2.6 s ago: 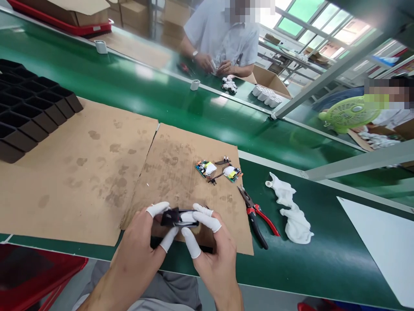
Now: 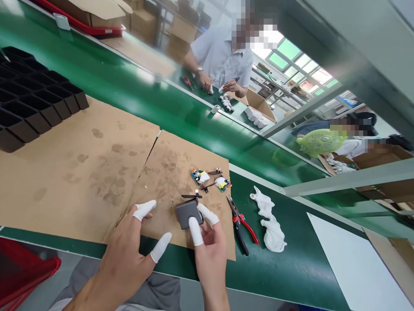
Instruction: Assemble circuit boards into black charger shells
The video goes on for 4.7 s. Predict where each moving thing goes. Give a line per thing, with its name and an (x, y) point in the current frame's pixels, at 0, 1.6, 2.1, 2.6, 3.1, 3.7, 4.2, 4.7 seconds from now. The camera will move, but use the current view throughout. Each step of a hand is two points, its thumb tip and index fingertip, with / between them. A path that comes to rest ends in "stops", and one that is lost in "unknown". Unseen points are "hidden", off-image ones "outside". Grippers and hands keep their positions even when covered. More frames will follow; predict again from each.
black charger shell with board fitted: (189, 213) (209, 121) (191, 109) stops
black charger shell: hidden hidden hidden outside (182, 195) (188, 204) (179, 201) (181, 207)
green circuit board with plug cover: (201, 177) (201, 177) (199, 178) (197, 180) (221, 190) (221, 206) (222, 199) (225, 198)
right hand: (194, 218)/(197, 204) (207, 132)/(212, 128) unknown

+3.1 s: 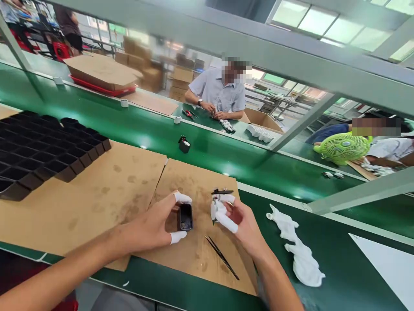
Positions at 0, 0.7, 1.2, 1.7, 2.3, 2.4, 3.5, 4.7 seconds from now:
black charger shell: (186, 217) (192, 225) (184, 224) (188, 230) stops
green circuit board with plug cover: (219, 208) (224, 229) (220, 220) (223, 218) (208, 231) (207, 231) (199, 229) (200, 227)
left hand: (182, 230)/(191, 210) (188, 236)/(194, 210) (186, 229)/(175, 217) (185, 248)/(193, 210) (188, 237)/(198, 215) (188, 237)/(198, 215) stops
right hand: (210, 213)/(210, 203) (239, 218)/(227, 208) (227, 238)/(221, 207) (230, 234)/(221, 207) (213, 250)/(211, 215) (208, 250)/(210, 214) (202, 239)/(200, 216) (196, 248)/(203, 213)

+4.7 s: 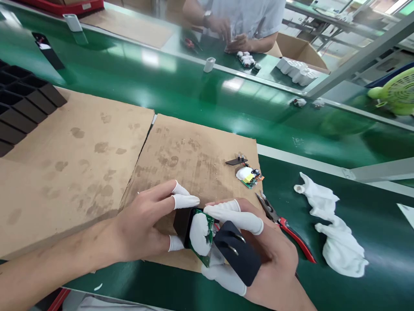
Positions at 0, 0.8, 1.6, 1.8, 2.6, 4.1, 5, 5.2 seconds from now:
black charger shell: (185, 227) (186, 227) (185, 214) (185, 215) (184, 205) (179, 211) (182, 216) (182, 216)
green circuit board with plug cover: (202, 235) (195, 230) (194, 215) (192, 215) (188, 195) (198, 212) (204, 219) (204, 220)
left hand: (190, 232)/(199, 206) (187, 228)/(198, 211) (201, 250)/(191, 210) (198, 252)/(190, 212) (198, 228)/(185, 196) (192, 222)/(193, 205) (191, 233)/(188, 213) (191, 233)/(188, 213)
right hand: (195, 265)/(208, 215) (196, 244)/(196, 209) (179, 241)/(186, 197) (180, 238)/(185, 198) (188, 233)/(191, 199) (189, 228)/(208, 180) (204, 227)/(203, 221) (203, 228)/(204, 222)

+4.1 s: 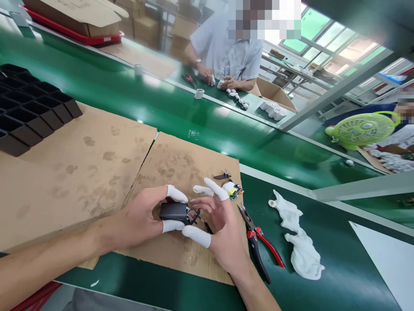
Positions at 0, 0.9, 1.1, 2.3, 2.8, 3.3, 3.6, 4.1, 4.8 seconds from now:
black charger shell: (173, 213) (176, 217) (176, 217) (169, 211) (170, 220) (172, 228) (173, 231) (170, 229) (146, 186)
green circuit board with plug cover: (189, 213) (193, 220) (193, 221) (182, 211) (183, 219) (184, 229) (185, 232) (186, 232) (201, 215)
red and black pliers: (256, 236) (256, 236) (256, 236) (256, 236) (262, 241) (233, 288) (221, 274) (216, 269) (244, 261)
left hand: (184, 222)/(185, 208) (182, 231)/(181, 215) (182, 231)/(181, 215) (170, 221)/(174, 202) (172, 230)/(178, 209) (174, 232)/(185, 216) (172, 227)/(186, 218) (161, 218)/(173, 223) (150, 192)/(156, 175)
right hand: (182, 226)/(198, 188) (193, 228)/(193, 221) (192, 228)/(193, 222) (246, 227)/(249, 230) (267, 253)/(265, 264) (247, 302)/outside (229, 285)/(235, 301) (218, 273)/(207, 265) (243, 270)/(233, 257)

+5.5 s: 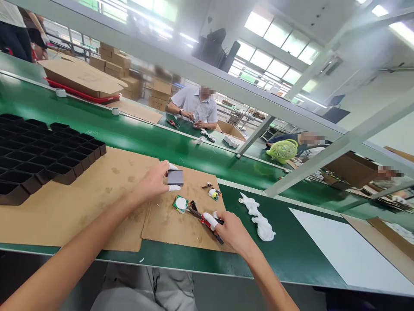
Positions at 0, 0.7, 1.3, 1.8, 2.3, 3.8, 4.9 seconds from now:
black charger shell: (175, 177) (170, 181) (184, 189) (195, 204) (193, 207) (192, 206) (194, 204)
green circuit board with plug cover: (214, 194) (214, 194) (223, 190) (214, 197) (205, 198) (201, 202) (213, 201)
red and black pliers: (207, 222) (246, 226) (240, 215) (234, 204) stops
left hand: (178, 188)/(176, 174) (173, 189)/(168, 179) (187, 199)/(184, 181) (197, 214)/(197, 196) (198, 216)/(200, 196) (197, 214)/(199, 196) (196, 212)/(197, 195)
right hand: (207, 217)/(222, 229) (244, 223)/(247, 232) (224, 184)/(213, 186) (224, 210)/(211, 194) (205, 215)/(204, 195) (201, 216)/(200, 197) (210, 221)/(212, 193)

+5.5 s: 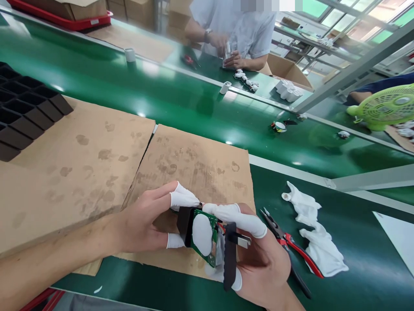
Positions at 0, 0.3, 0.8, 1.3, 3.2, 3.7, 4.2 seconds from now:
black charger shell: (186, 225) (187, 225) (186, 225) (188, 225) hidden hidden outside
green circuit board with plug cover: (205, 236) (202, 235) (199, 230) (198, 228) hidden hidden outside
right hand: (199, 271)/(216, 213) (195, 265)/(213, 212) (191, 257)/(206, 209) (186, 250)/(197, 204) unknown

